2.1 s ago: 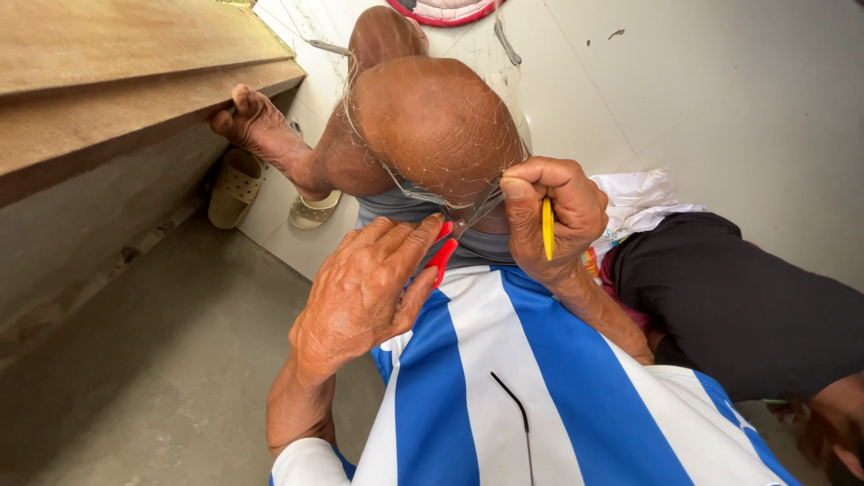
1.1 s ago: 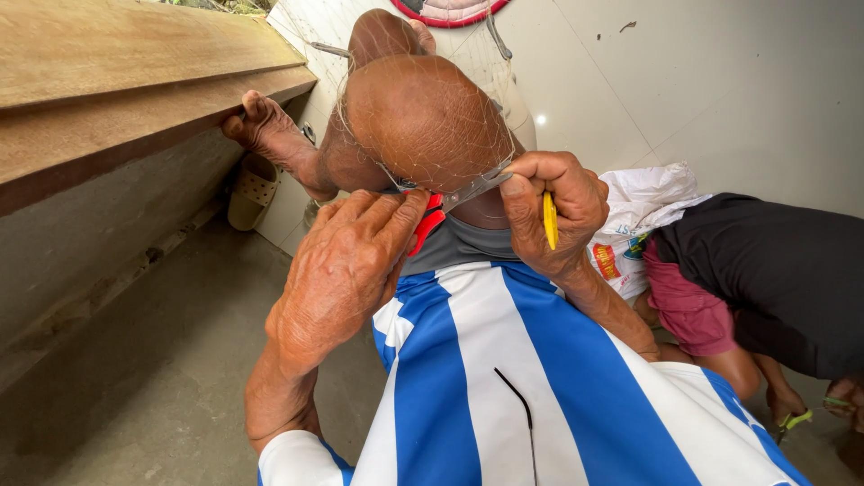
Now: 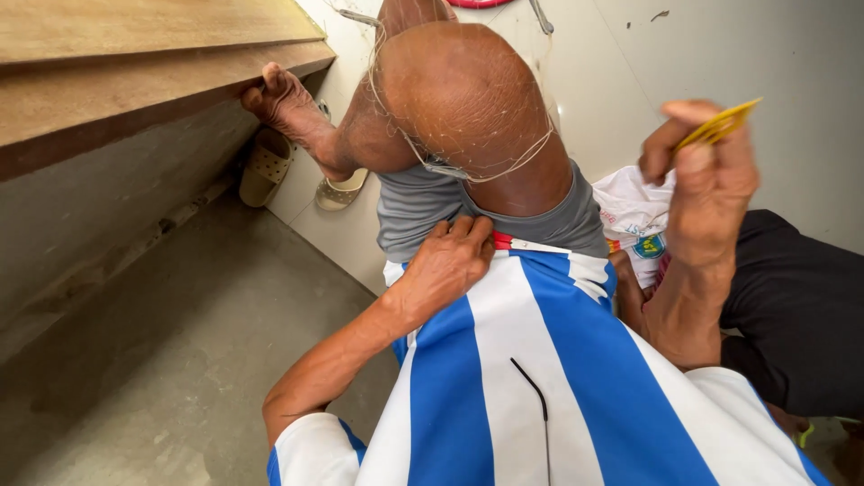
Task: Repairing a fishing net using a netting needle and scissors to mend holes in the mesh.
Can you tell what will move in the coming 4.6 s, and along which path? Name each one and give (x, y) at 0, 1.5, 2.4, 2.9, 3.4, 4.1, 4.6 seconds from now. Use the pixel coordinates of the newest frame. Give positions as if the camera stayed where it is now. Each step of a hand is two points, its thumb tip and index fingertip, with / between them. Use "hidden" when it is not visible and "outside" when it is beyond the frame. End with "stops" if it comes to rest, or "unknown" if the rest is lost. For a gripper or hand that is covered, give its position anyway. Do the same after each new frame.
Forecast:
red-handled scissors: (509, 243) (491, 237) stops
yellow netting needle: (713, 130) (365, 260) (286, 255) (326, 200) (404, 187) (448, 179) (567, 314)
left hand: (476, 246)/(476, 239) (421, 229)/(427, 231) (316, 212)/(315, 208) (318, 216)/(325, 168) (458, 166)/(449, 163) (508, 164)/(511, 166) (592, 385)/(597, 389)
right hand: (688, 149)/(667, 106) (573, 213)/(576, 200) (621, 177)/(632, 169) (543, 219)/(537, 222) (522, 196)/(518, 195) (499, 210)/(497, 210) (505, 213)/(513, 203)

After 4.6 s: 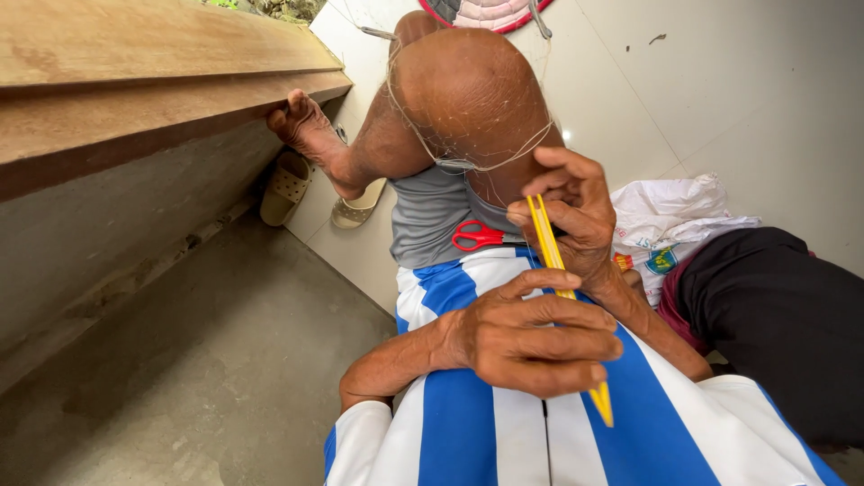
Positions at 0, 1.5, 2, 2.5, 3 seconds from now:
yellow netting needle: (568, 304) (482, 266) (441, 201) (473, 230) (449, 377)
left hand: (596, 372)/(599, 372) (498, 308)/(502, 307) (432, 210)/(439, 191) (492, 235)/(493, 199) (383, 482)/outside
right hand: (508, 217)/(515, 206) (519, 210)/(514, 216) (515, 213)/(510, 219) (523, 205)/(514, 209) (512, 195)/(514, 195)

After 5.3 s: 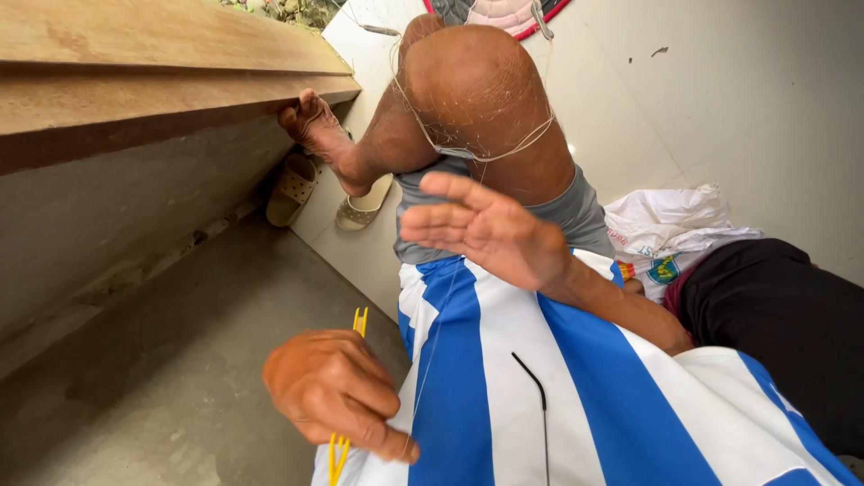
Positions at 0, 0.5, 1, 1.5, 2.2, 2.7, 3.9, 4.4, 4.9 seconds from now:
yellow netting needle: hidden (378, 197) (411, 127) (453, 135) (502, 197) (499, 238) (354, 396) (399, 284) (451, 182)
fishing net with weights: (477, 119) (477, 119) (512, 125) (506, 104) (500, 125) (481, 124) (483, 123) (483, 126) (488, 142)
right hand: (496, 227)/(429, 181) (548, 175)/(525, 177) (529, 196)/(519, 191) (543, 162)/(543, 162) (553, 167)/(556, 133) (541, 123)/(542, 110) (559, 120)/(562, 107) (540, 182)/(510, 176) (513, 192)/(499, 188)

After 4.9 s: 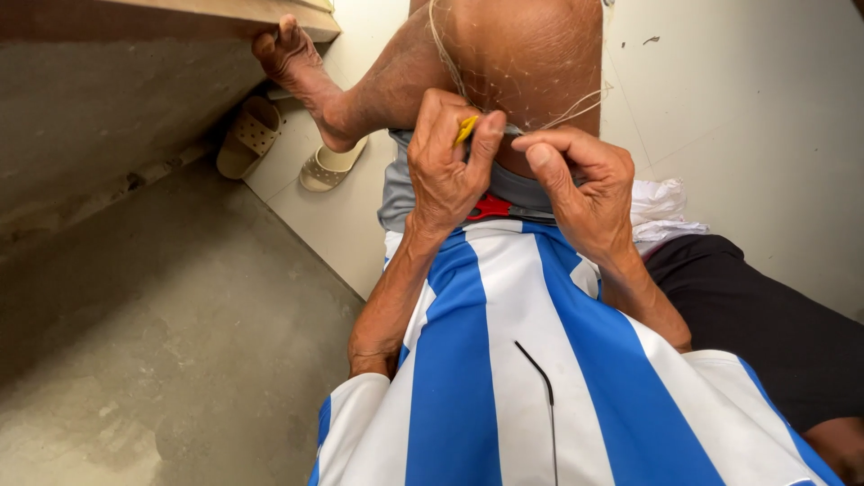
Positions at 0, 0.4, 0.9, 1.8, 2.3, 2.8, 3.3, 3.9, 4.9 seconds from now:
yellow netting needle: (463, 131) (409, 175) (411, 162) (441, 199) (466, 242) (479, 268) (490, 275) (422, 256) (397, 71)
fishing net with weights: (513, 88) (502, 114) (507, 111) (499, 76) (525, 75) (528, 82) (527, 90) (534, 69) (525, 61)
left hand: (500, 121)/(489, 128) (446, 143)/(443, 167) (458, 139)/(446, 147) (491, 177)/(485, 165) (518, 219)/(525, 211) (522, 255)/(532, 257) (527, 269)/(539, 270) (479, 238)/(488, 232) (503, 48)/(514, 47)
right hand: (531, 151)/(514, 144) (544, 157)/(519, 155) (574, 136)/(549, 144) (504, 196)/(498, 203) (519, 167)/(502, 162) (545, 160)/(534, 165) (541, 153)/(531, 152) (509, 235)/(473, 207) (662, 75)/(625, 55)

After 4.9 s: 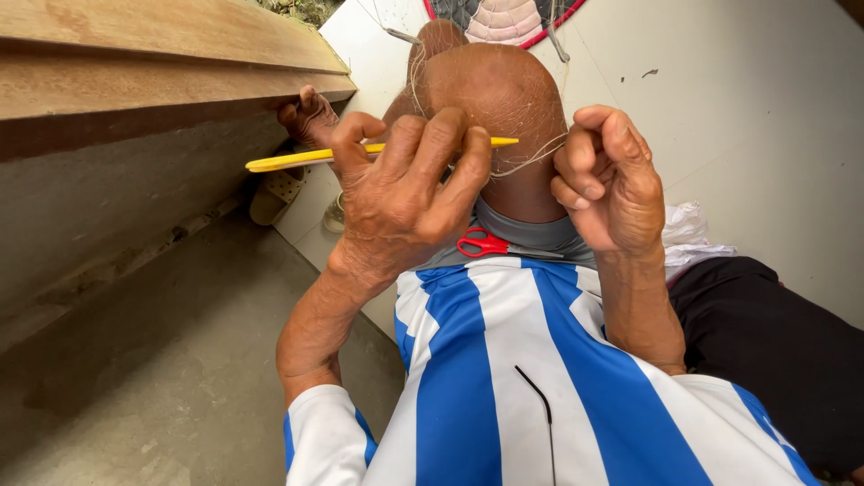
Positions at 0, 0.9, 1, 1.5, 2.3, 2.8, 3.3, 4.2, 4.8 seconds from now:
yellow netting needle: (382, 151) (428, 123) (445, 117) (518, 228) (402, 422) (419, 181) (379, 153) (483, 148) (538, 275)
fishing net with weights: (497, 127) (515, 111) (513, 100) (491, 125) (485, 128) (481, 129) (491, 123) (490, 110) (479, 125)
left hand: (472, 124)/(479, 125) (521, 140)/(536, 124) (533, 145)/(565, 122) (566, 282)/(577, 291) (281, 473)/outside (490, 208)/(499, 168) (465, 131)/(481, 119) (541, 171)/(556, 153) (579, 328)/(589, 339)
right hand: (621, 131)/(586, 115) (597, 130)/(562, 118) (595, 129)/(559, 116) (582, 150)/(553, 134) (480, 307)/(463, 285) (579, 169)/(562, 140) (578, 144)/(584, 123) (571, 128)/(565, 115) (567, 136)/(569, 122)

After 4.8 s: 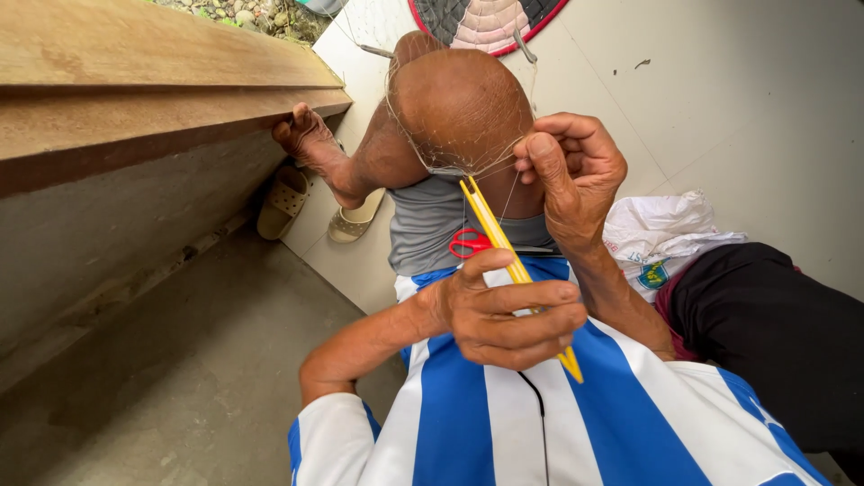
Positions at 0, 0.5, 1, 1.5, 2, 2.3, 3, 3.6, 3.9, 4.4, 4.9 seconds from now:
yellow netting needle: (520, 277) (367, 322) (485, 278) (534, 275) (520, 277) (442, 229) (425, 189) (418, 181) (421, 187) (413, 229) (370, 172)
fishing net with weights: (462, 134) (465, 138) (462, 137) (471, 139) (468, 145) (468, 143) (473, 138) (483, 141) (483, 139) (466, 144) (478, 133)
left hand: (561, 327)/(572, 338) (357, 327)/(363, 317) (521, 267)/(539, 250) (559, 285)/(577, 277) (544, 283)/(564, 276) (476, 196)/(477, 173) (473, 163)/(479, 160) (470, 156)/(470, 156) (464, 161)/(466, 160) (410, 236)/(430, 173) (456, 144)/(448, 149)
right hand: (544, 140)/(545, 126) (575, 133)/(553, 93) (542, 145)/(546, 124) (531, 176)/(525, 174) (524, 175)/(521, 166) (520, 175)/(515, 168) (509, 180)/(506, 170) (513, 165)/(511, 164) (514, 168)/(511, 167) (517, 165)/(512, 165) (517, 187)/(518, 184)

